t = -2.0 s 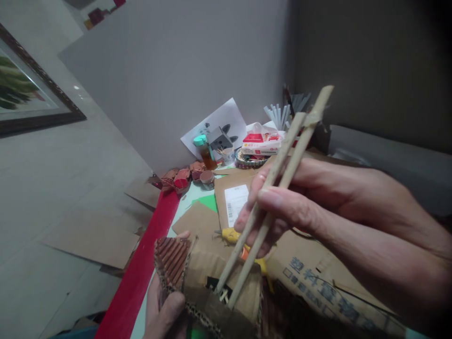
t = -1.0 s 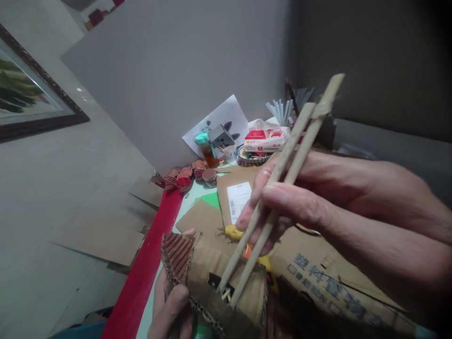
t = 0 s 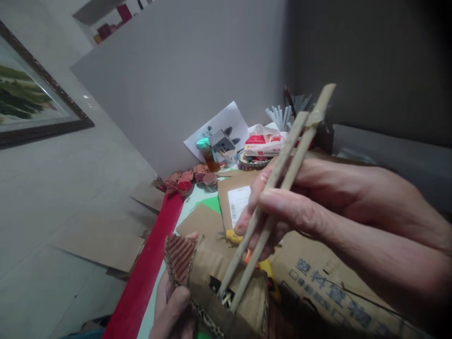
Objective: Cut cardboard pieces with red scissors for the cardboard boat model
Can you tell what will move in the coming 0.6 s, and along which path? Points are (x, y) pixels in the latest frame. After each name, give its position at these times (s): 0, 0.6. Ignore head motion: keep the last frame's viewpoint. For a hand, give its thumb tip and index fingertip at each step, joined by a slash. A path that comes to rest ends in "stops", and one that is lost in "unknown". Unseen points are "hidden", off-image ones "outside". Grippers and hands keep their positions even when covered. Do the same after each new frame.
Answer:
bamboo tweezers: (277, 196) (284, 187)
right hand: (229, 183)/(225, 191) (250, 203)/(285, 239)

